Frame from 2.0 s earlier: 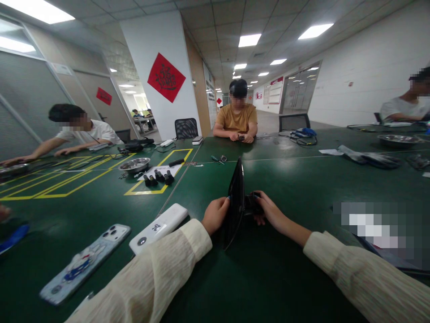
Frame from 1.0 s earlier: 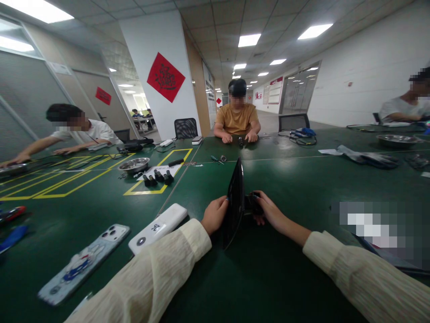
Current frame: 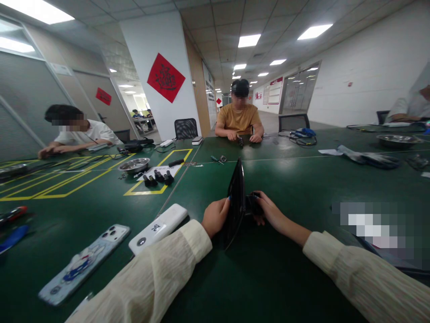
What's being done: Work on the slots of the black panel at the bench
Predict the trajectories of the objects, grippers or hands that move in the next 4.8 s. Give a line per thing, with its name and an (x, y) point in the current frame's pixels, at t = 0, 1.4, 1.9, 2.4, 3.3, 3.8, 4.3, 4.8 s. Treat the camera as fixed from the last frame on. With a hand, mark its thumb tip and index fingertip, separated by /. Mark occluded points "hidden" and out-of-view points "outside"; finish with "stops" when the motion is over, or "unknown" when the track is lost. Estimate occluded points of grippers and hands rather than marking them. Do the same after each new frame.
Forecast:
glossy black panel: (234, 205) (230, 204) (222, 205) (228, 211) (230, 220) (228, 217) (228, 206) (229, 206)
black stand neck with metal hinge: (253, 204) (253, 199) (249, 194) (246, 190) (233, 198) (231, 197) (230, 187) (231, 186)
right hand: (255, 198)/(249, 196) (250, 207)/(258, 180) (239, 200)/(250, 178) (240, 199)/(243, 178) (226, 226)/(234, 181) (217, 256)/(218, 222) (224, 240)/(212, 214) (212, 235)/(212, 207)

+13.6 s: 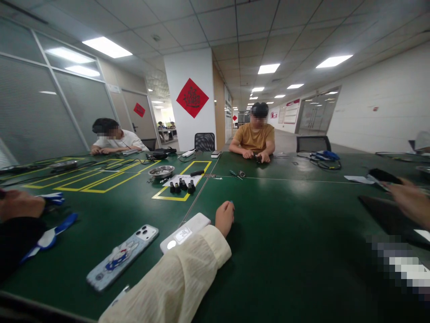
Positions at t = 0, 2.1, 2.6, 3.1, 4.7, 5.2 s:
glossy black panel: hidden hidden hidden (354, 194) (266, 220) (266, 220)
left hand: (232, 204)/(233, 211) (281, 275)/(274, 272) (282, 275)/(274, 271) (282, 275)/(275, 272) stops

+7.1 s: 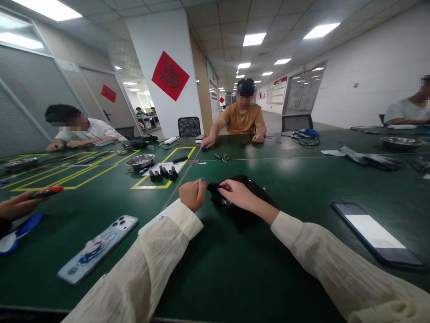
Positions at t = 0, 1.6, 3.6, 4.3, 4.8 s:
black stand neck with metal hinge: (217, 192) (244, 182) stops
left hand: (202, 182)/(202, 193) (221, 201)/(215, 208) (225, 204)/(218, 211) stops
right hand: (220, 191)/(218, 189) (246, 167)/(245, 173) unknown

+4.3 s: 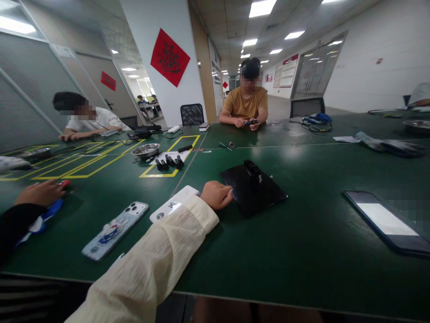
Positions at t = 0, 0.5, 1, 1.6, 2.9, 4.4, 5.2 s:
left hand: (232, 192)/(225, 198) (231, 191)/(225, 198) (232, 191)/(226, 198) (233, 185)/(234, 203) (218, 173)/(221, 179) (238, 191)/(238, 191) (242, 181)/(239, 193)

